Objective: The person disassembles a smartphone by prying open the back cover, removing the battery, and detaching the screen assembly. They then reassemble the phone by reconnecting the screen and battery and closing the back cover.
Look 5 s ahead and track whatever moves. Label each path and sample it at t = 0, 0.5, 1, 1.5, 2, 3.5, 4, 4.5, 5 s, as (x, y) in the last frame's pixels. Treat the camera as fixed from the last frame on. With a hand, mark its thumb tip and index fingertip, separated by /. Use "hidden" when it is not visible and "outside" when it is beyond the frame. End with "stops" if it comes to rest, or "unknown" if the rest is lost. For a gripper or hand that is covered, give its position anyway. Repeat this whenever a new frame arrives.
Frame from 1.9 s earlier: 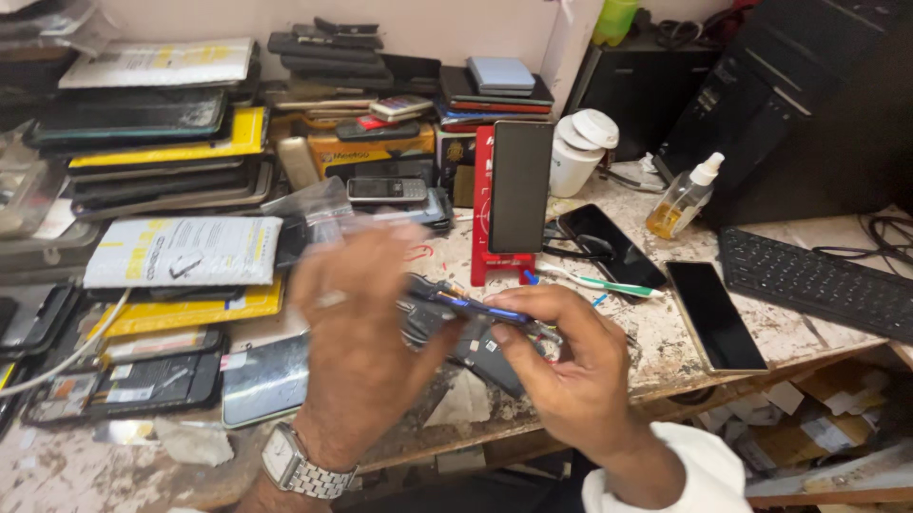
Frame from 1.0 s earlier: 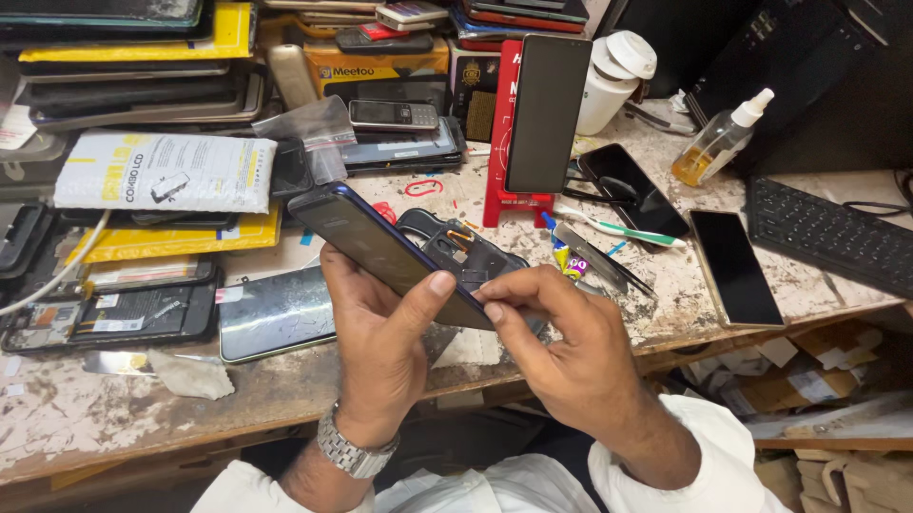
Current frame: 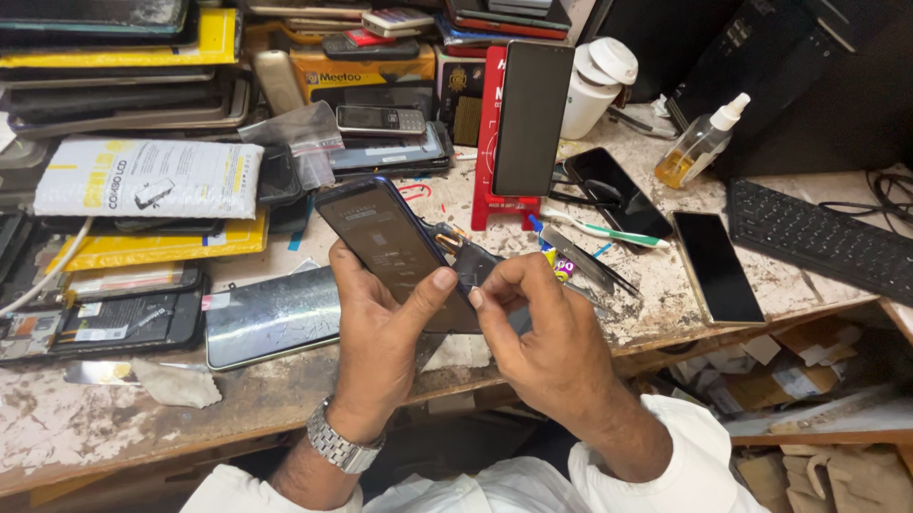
smartphone body with screen and battery: (395, 254) (439, 254) (450, 243) (461, 246) (477, 240) (481, 255) (488, 253) (411, 244) (433, 243)
blue-edged phone back housing: (399, 251) (441, 251) (452, 240) (463, 243) (479, 237) (481, 250) (489, 247) (414, 238) (435, 239)
left hand: (449, 276)/(393, 227) (483, 289)/(431, 220) (477, 283)/(419, 199) (472, 282)/(428, 201) (482, 283)/(444, 201) (474, 293)/(462, 218) (466, 285)/(487, 179) (378, 223)/(370, 197) (415, 205)/(393, 187)
right hand: (479, 300)/(499, 286) (491, 210)/(477, 174) (528, 213)/(523, 185) (542, 228)/(547, 210) (555, 234)/(545, 216) (544, 236)/(519, 198) (568, 236)/(547, 218) (511, 287)/(527, 274) (528, 281)/(527, 271)

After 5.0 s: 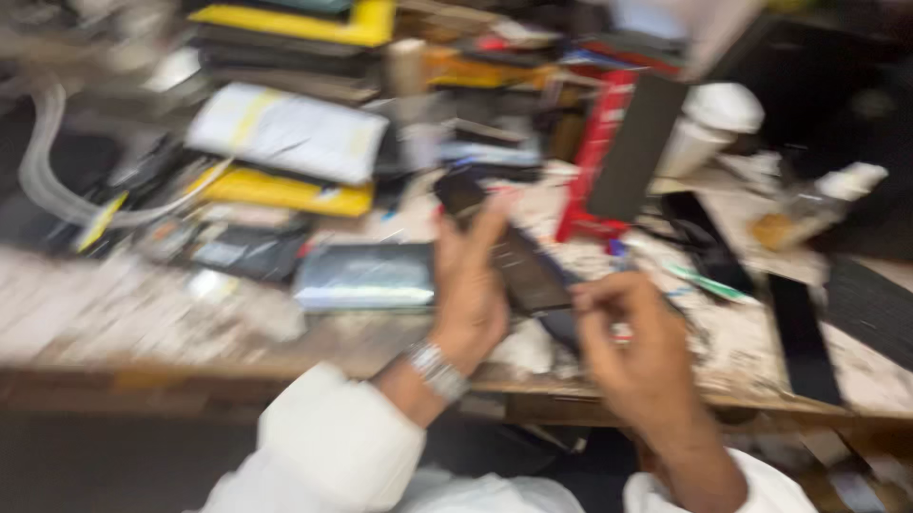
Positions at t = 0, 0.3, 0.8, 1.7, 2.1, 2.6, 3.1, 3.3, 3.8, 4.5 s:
smartphone body with screen and battery: (504, 245) (525, 239) (524, 256) (538, 259) (541, 256) (559, 258) (565, 259) (574, 257) (577, 200) (511, 251)
blue-edged phone back housing: (506, 242) (527, 237) (527, 253) (540, 256) (543, 254) (561, 256) (567, 256) (576, 254) (580, 195) (515, 247)
left hand: (498, 205)/(477, 185) (527, 200)/(503, 192) (536, 219)/(513, 204) (565, 259)/(532, 223) (586, 274)/(532, 219) (597, 286)/(546, 219) (593, 292)/(550, 214) (598, 294)/(566, 212) (578, 240)/(456, 131) (495, 215)/(478, 198)
right hand: (589, 303)/(590, 293) (609, 296)/(617, 274) (573, 280)/(582, 251) (577, 215)/(583, 178) (599, 211)/(603, 182) (614, 230)/(608, 203) (605, 231)/(591, 200) (608, 231)/(575, 193) (691, 215)/(693, 191) (592, 301)/(613, 298)

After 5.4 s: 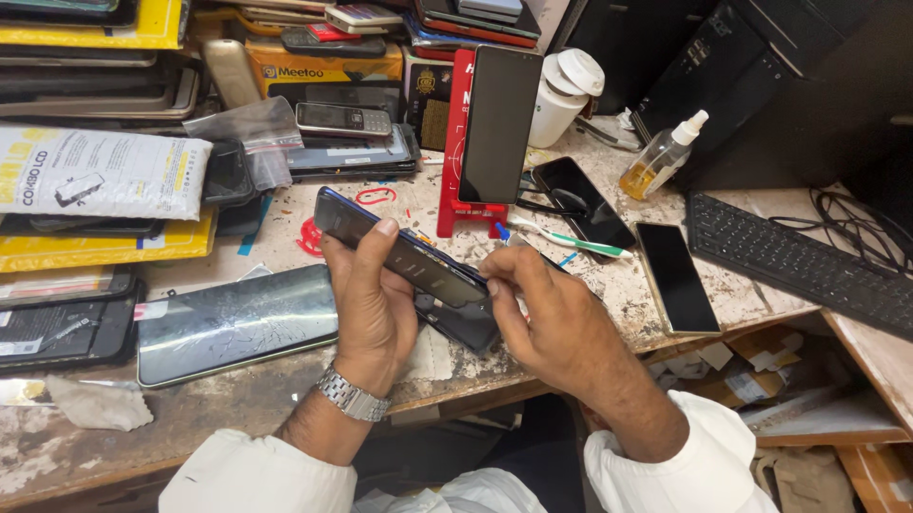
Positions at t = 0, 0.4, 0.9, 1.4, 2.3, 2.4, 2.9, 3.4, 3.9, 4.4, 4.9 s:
smartphone body with screen and battery: (404, 254) (404, 255) (400, 258) (402, 258) (411, 252) (413, 252) (429, 256) (438, 261) (444, 254) (450, 251) (372, 273)
blue-edged phone back housing: (407, 248) (407, 249) (403, 252) (405, 253) (414, 249) (416, 249) (431, 253) (441, 257) (447, 251) (453, 248) (373, 273)
left hand: (385, 227)/(358, 206) (385, 226)/(361, 207) (376, 230)/(359, 218) (381, 227)/(364, 214) (411, 227)/(379, 208) (413, 229)/(382, 211) (421, 226)/(390, 202) (439, 232)/(398, 210) (471, 229)/(414, 214) (466, 225)/(417, 208) (316, 222)/(391, 190)
right hand: (494, 288)/(496, 265) (492, 288)/(478, 266) (488, 300)/(479, 278) (488, 297)/(468, 265) (433, 230)/(423, 205) (434, 231)/(427, 209) (398, 199)/(382, 173) (397, 197)/(386, 174) (415, 182)/(399, 168) (406, 189)/(360, 159) (546, 244)/(538, 225)

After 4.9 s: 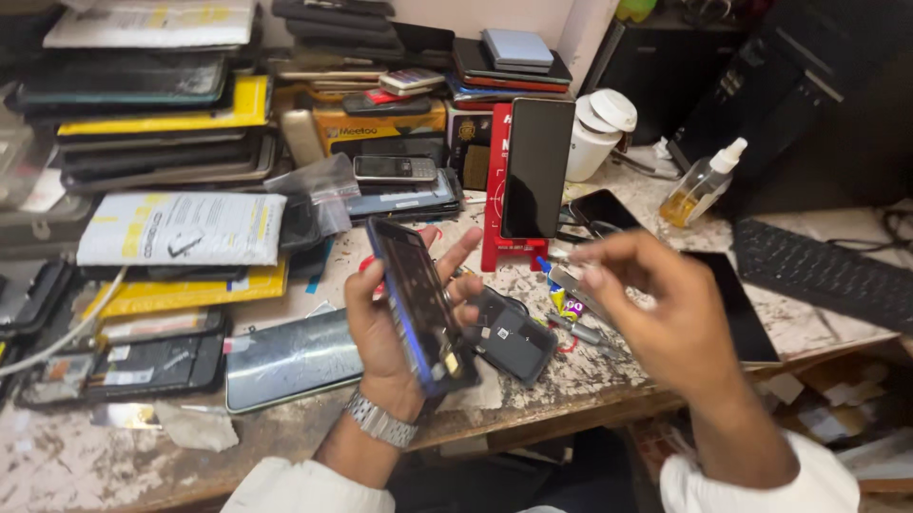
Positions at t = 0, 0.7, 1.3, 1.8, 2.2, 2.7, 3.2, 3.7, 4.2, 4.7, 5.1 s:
smartphone body with screen and battery: (421, 304) (376, 356) (402, 358) (409, 365) (410, 365) (411, 366) (411, 365) (410, 362) (406, 364) (407, 361) (406, 385)
blue-edged phone back housing: (422, 304) (378, 356) (404, 358) (412, 365) (414, 366) (414, 367) (415, 366) (414, 363) (410, 365) (411, 361) (412, 386)
small silver screwdriver: (588, 336) (588, 336) (593, 328) (526, 262) (514, 263) (508, 259) (511, 254) (510, 256) (501, 258) (511, 255) (552, 304)
left hand: (371, 258)/(437, 226) (322, 310)/(439, 249) (360, 307)/(462, 255) (374, 308)/(462, 281) (376, 310)/(474, 312) (379, 307)/(473, 304) (379, 309)/(467, 282) (379, 307)/(472, 284) (368, 303)/(469, 285) (372, 300)/(465, 277) (390, 325)/(463, 303)
right hand: (587, 273)/(578, 254) (596, 328)/(599, 315) (571, 339)/(580, 321) (495, 280)/(500, 259) (482, 281)/(491, 262) (489, 272)/(490, 250) (498, 255)/(494, 238) (479, 271)/(490, 244) (469, 276)/(485, 244) (500, 278)/(492, 263) (543, 312)/(535, 298)

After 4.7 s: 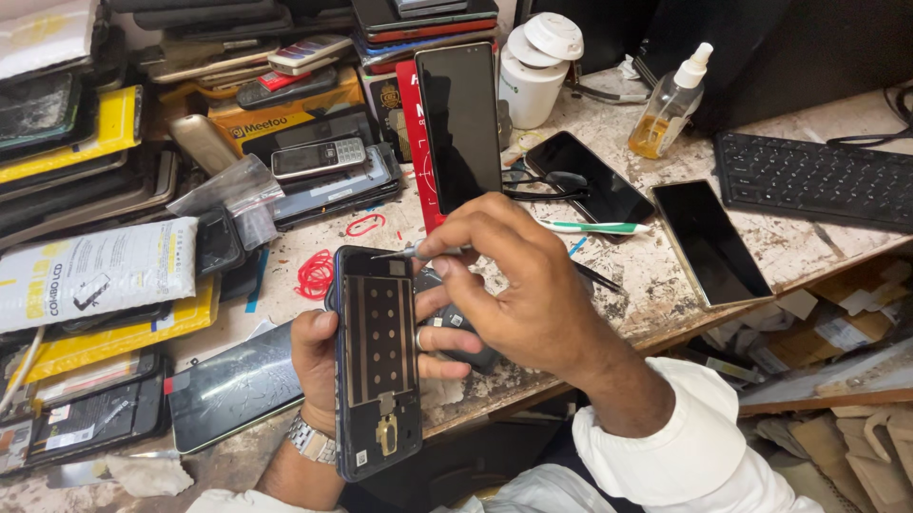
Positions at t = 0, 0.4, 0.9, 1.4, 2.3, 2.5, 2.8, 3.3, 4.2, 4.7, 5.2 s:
smartphone body with screen and battery: (375, 362) (376, 388) (402, 393) (406, 377) (407, 331) (406, 336) (392, 340) (387, 345) (366, 335) (332, 358) (292, 370)
blue-edged phone back housing: (379, 362) (383, 388) (409, 393) (414, 376) (416, 322) (421, 314) (436, 301) (443, 295) (452, 287) (496, 264) (511, 249)
small silver screwdriver: (434, 251) (508, 285) (515, 311) (571, 300) (565, 308) (565, 308) (565, 308) (565, 308) (565, 308) hidden hidden
left hand: (323, 309)/(427, 261) (343, 333)/(429, 289) (383, 337)/(451, 302) (381, 323)/(446, 288) (382, 301)/(398, 254) (374, 302)/(395, 252) (345, 308)/(406, 256) (322, 313)/(378, 280) (294, 309)/(347, 253) (269, 335)/(325, 287) (291, 339)/(273, 302)
right hand: (449, 265)/(436, 251) (511, 287)/(501, 273) (529, 324)/(520, 308) (562, 307)/(578, 292) (472, 405)/(455, 346) (485, 393)/(466, 343) (499, 366)/(476, 327) (517, 354)/(483, 312) (531, 333)/(490, 296) (579, 309)/(530, 269) (593, 291)/(539, 256)

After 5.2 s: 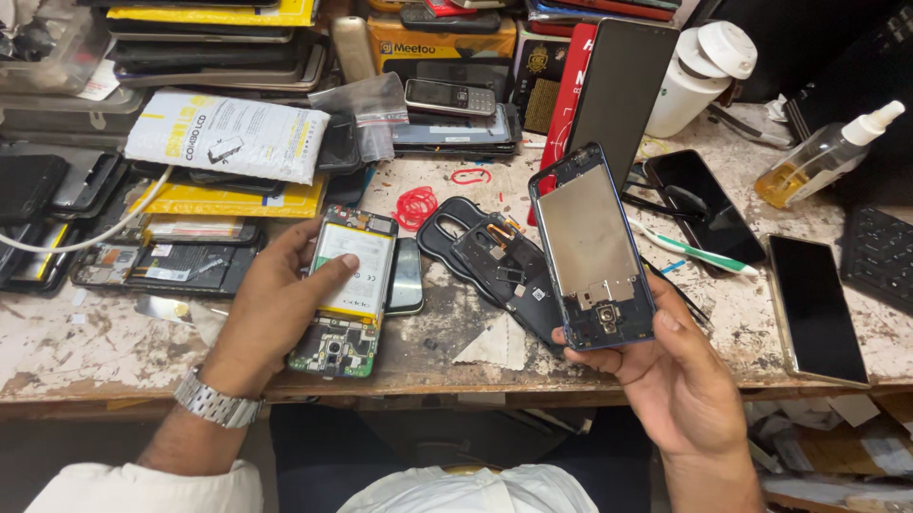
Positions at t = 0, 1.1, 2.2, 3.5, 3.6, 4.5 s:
blue-edged phone back housing: (592, 248) (569, 245) (511, 250) (475, 231) (472, 229) (485, 244)
left hand: (353, 262)/(344, 223) (351, 261)/(316, 229) (450, 260)/(451, 250) (417, 248)/(414, 241) (415, 247)/(411, 239) (429, 260)/(424, 255)
right hand: (666, 314)/(614, 265) (646, 307)/(593, 254) (640, 251)/(586, 260) (642, 256)/(622, 245) (643, 255)/(621, 246) (570, 293)/(571, 276)

